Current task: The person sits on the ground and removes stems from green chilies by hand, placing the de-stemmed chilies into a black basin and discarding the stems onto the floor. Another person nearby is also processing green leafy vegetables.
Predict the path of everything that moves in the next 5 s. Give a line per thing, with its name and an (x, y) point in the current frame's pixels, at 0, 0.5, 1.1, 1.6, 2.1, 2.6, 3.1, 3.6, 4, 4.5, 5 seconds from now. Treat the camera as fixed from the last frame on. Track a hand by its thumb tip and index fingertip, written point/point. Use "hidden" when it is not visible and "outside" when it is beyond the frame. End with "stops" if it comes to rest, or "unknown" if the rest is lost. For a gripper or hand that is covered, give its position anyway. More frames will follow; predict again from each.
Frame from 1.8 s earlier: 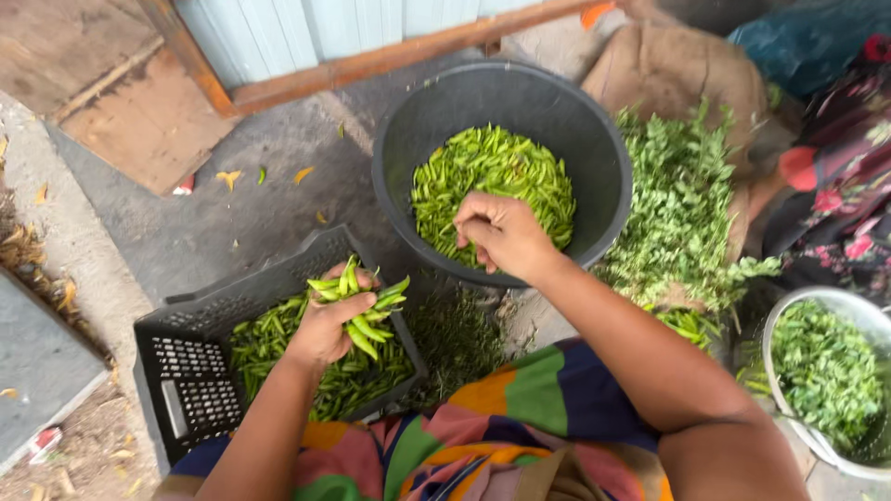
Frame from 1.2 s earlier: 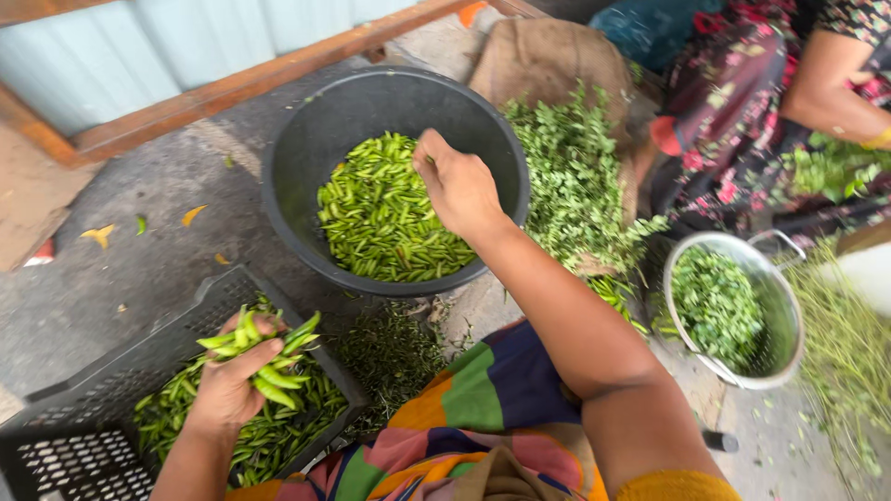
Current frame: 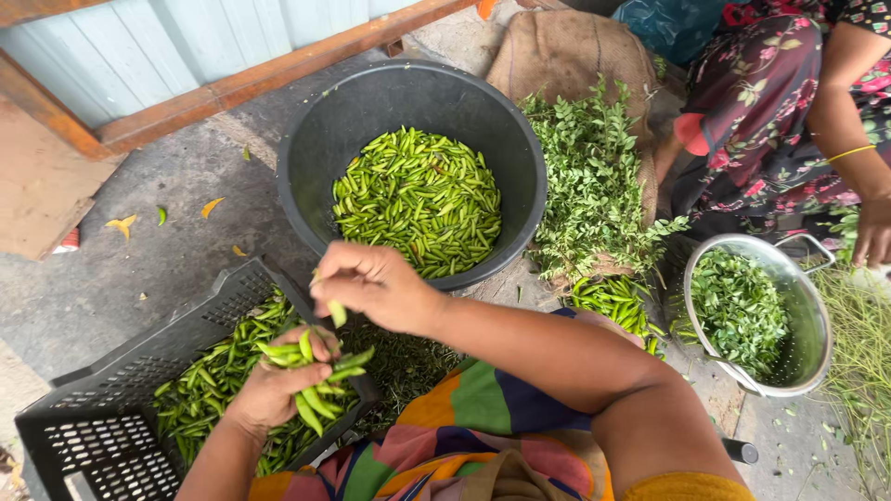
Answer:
bunch of green chilies: (315, 376) (318, 350) (338, 361) (334, 351) (309, 332) (307, 337) (301, 332) (298, 329) (305, 323) (301, 328) (282, 322)
green chili: hidden hidden hidden hidden (341, 312) (345, 330) (387, 297) hidden hidden hidden hidden
left hand: (326, 372)/(318, 355) (333, 344)/(325, 327) (361, 358)/(363, 328) (351, 346)/(347, 328) (322, 319)/(315, 306) (324, 325)/(315, 310) (318, 319)/(308, 307) (313, 316)/(303, 303) (318, 306)/(302, 295) (318, 306)/(300, 298) (285, 298)/(267, 293)
right hand: (318, 293)/(318, 296) (433, 208)/(431, 200) (363, 345)/(339, 340) (381, 291)/(370, 283) (425, 238)/(420, 231) (366, 334)/(348, 318) (377, 284)/(371, 290) (430, 172)/(427, 173) (345, 345)/(352, 308) (322, 347)/(322, 325) (371, 261)/(371, 261)

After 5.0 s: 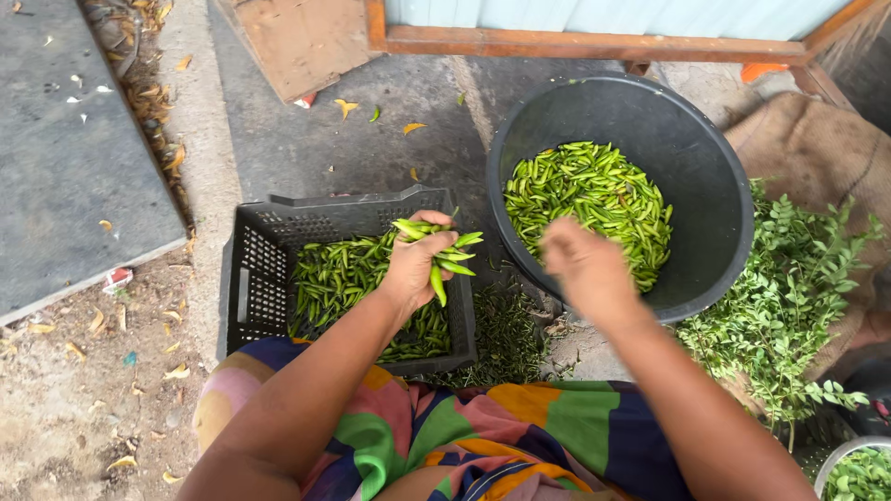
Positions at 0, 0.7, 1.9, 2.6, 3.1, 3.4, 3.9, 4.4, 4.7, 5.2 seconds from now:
left hand: (453, 234)/(443, 222) (463, 238)/(451, 226) (454, 237)/(445, 226) (459, 238)/(450, 226) (462, 244)/(454, 233) (460, 251)/(453, 238) (460, 247)/(453, 239) (467, 254)/(461, 242) (469, 254)/(464, 243) (464, 259)/(460, 247)
right hand: (548, 247)/(548, 246) (482, 305)/(499, 281) (629, 208)/(626, 205) (548, 271)/(549, 255) (473, 295)/(482, 291) (469, 289)/(472, 288) (467, 294)/(459, 281) (533, 243)/(534, 240) (541, 273)/(533, 267) (544, 279)/(535, 280)

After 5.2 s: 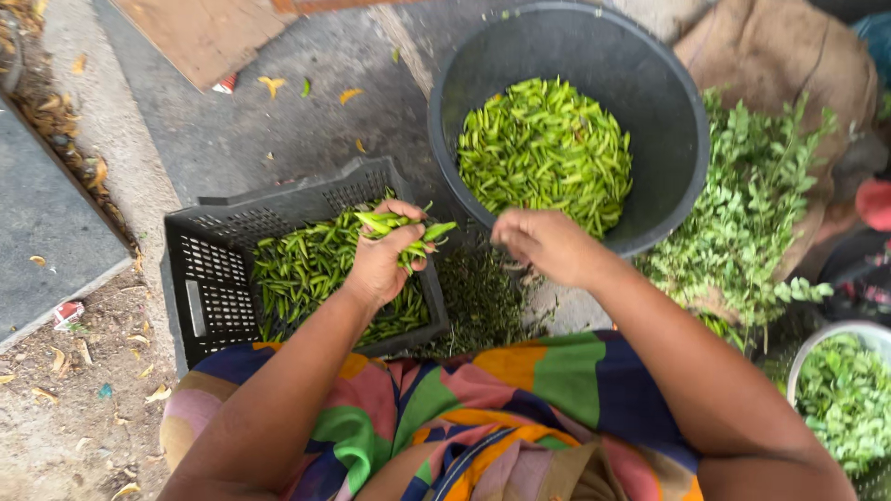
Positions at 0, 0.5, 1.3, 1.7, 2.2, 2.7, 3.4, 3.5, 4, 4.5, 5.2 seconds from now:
bunch of green chilies: (404, 234) (410, 248) (401, 243) (392, 244) (413, 238) (428, 256) (414, 254) (410, 250) (330, 252) (324, 249) (331, 217)
green chili: (439, 230) (440, 241) (442, 258) (424, 227) hidden hidden hidden hidden hidden hidden hidden
green chili: hidden hidden hidden hidden hidden hidden (547, 213) (582, 154) hidden hidden hidden
left hand: (420, 229)/(413, 217) (437, 236)/(433, 230) (416, 240)/(413, 227) (401, 232)/(401, 224) (434, 240)/(430, 225) (452, 276)/(463, 240) (439, 253)/(450, 232) (432, 243)/(442, 226) (355, 228)/(357, 208) (355, 230)/(355, 208) (353, 203)/(355, 180)
right hand: (503, 235)/(495, 237) (450, 271)/(450, 259) (451, 239)/(449, 233) (438, 219)/(434, 220) (480, 225)/(485, 221) (452, 261)/(443, 250) (542, 195)/(541, 189) (578, 163)/(576, 158) (495, 314)/(509, 308) (465, 304)/(461, 304) (459, 264)/(461, 255)

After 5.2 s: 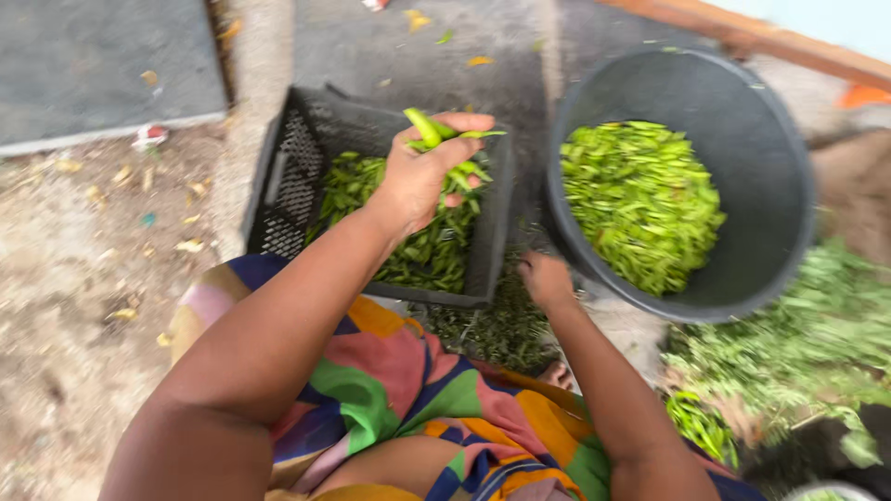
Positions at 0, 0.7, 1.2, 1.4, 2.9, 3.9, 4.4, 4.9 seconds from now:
bunch of green chilies: (445, 150) (513, 248) (525, 237) (520, 231) (488, 246) (516, 246) (514, 257) (505, 249)
green chili: hidden hidden (609, 245) (646, 270) hidden hidden hidden hidden
left hand: (473, 147)/(483, 127) (538, 256)/(551, 247) (549, 249)/(573, 221) (541, 244)/(570, 215) (511, 249)/(512, 251) (536, 251)/(537, 250) (534, 267)/(542, 263) (532, 243)/(541, 248)
right hand: (513, 256)/(517, 250) (586, 262)/(588, 240) (629, 240)/(634, 239) (648, 245)/(647, 242) (547, 238)/(546, 231) (556, 257)/(560, 255) (570, 257)/(574, 233) (573, 241)/(575, 234)

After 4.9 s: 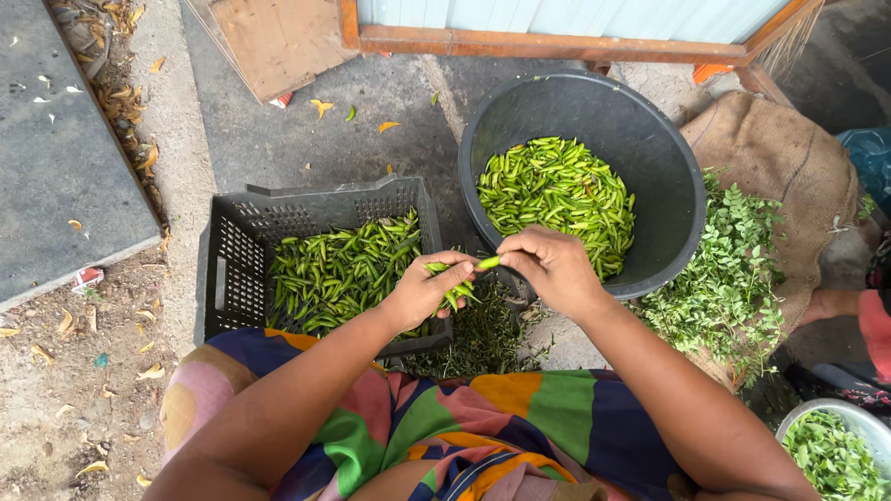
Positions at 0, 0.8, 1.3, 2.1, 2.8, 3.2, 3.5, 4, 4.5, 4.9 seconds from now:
bunch of green chilies: (451, 283) (459, 284) (461, 286) (460, 292) (473, 310) (468, 296) (469, 291) (475, 303) (473, 293) (472, 303)
small handful of green chilies: hidden hidden hidden (499, 283) (517, 276) (529, 271) (534, 268) (519, 288) (535, 275) (534, 274)
left hand: (472, 270)/(482, 272) (474, 271)/(480, 278) (477, 266)/(494, 253) (484, 288)/(490, 289) (494, 313)/(493, 307) (494, 298)/(497, 295) (495, 283)/(498, 287) (504, 304)/(500, 303) (493, 287)/(500, 284) (492, 282)/(500, 287)
right hand: (502, 258)/(502, 251) (510, 253)/(506, 253) (489, 282)/(490, 273) (509, 285)/(500, 277) (478, 314)/(461, 289) (501, 285)/(497, 273) (509, 277)/(506, 271) (493, 289)/(492, 278) (510, 277)/(510, 280) (508, 277)/(505, 270)

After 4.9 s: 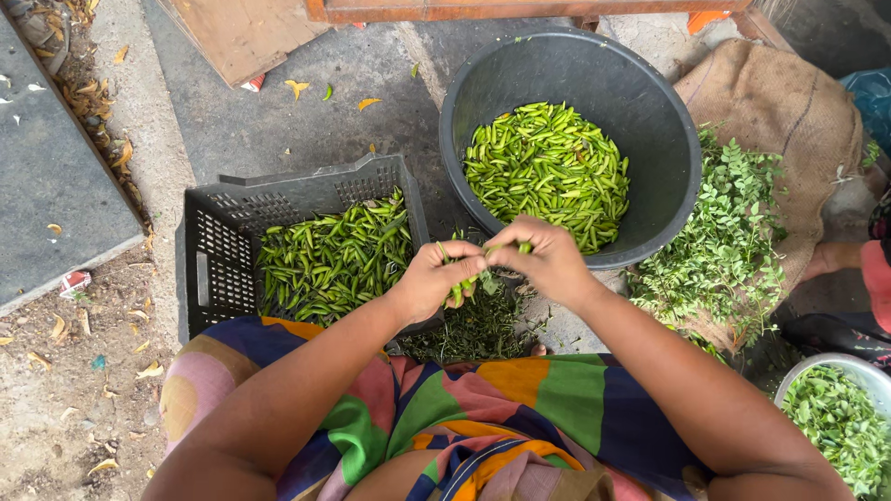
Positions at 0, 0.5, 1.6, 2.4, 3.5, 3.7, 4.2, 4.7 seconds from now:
small handful of green chilies: (522, 249) (495, 271) (532, 255) (525, 250) (524, 252) (519, 254) (530, 273) (510, 279)
right hand: (496, 254)/(492, 247) (470, 285)/(469, 272) (512, 255)/(514, 250) (495, 258)/(503, 255) (501, 261)/(501, 255) (501, 260)/(504, 254) (500, 270)/(492, 258) (478, 279)/(474, 276)

